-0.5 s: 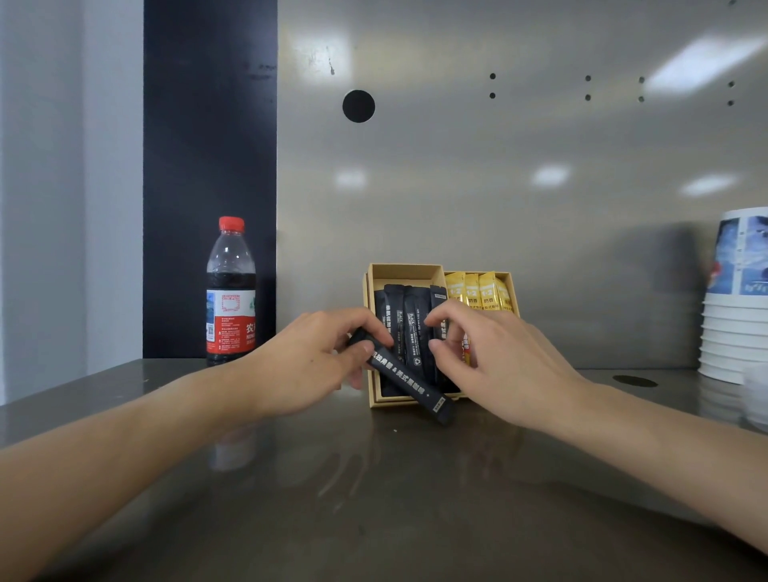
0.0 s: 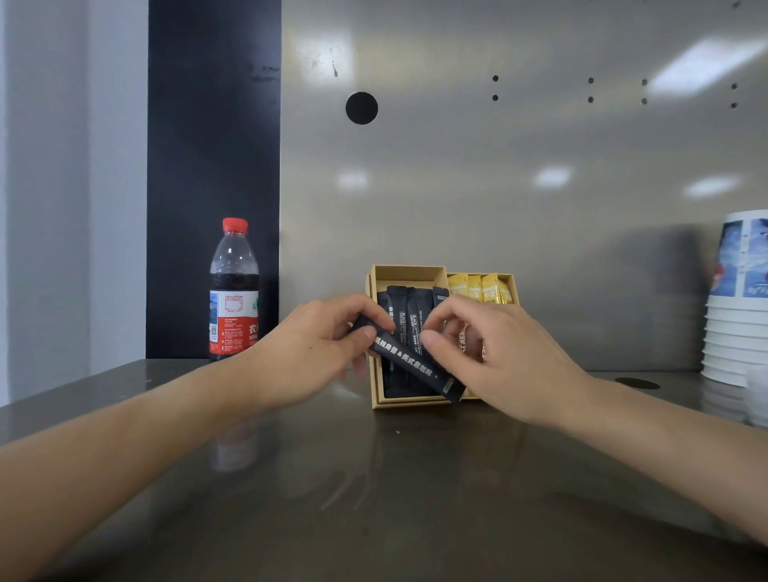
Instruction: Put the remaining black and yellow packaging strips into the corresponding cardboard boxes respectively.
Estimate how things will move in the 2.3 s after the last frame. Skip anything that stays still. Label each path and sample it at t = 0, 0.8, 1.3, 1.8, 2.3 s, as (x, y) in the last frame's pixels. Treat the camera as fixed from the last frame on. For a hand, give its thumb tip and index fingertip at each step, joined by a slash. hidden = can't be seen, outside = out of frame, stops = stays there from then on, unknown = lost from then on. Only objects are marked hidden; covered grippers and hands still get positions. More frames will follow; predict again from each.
black stick packet with white lettering: (409, 359) (427, 335) stops
left hand: (369, 330)/(391, 331) (397, 369)/(403, 321) (396, 374)/(393, 325) (391, 374)/(389, 324) (394, 370)/(394, 316)
right hand: (424, 334)/(431, 339) (425, 336)/(436, 324) (424, 346)/(421, 319) (418, 360)/(411, 317) (418, 358)/(412, 319)

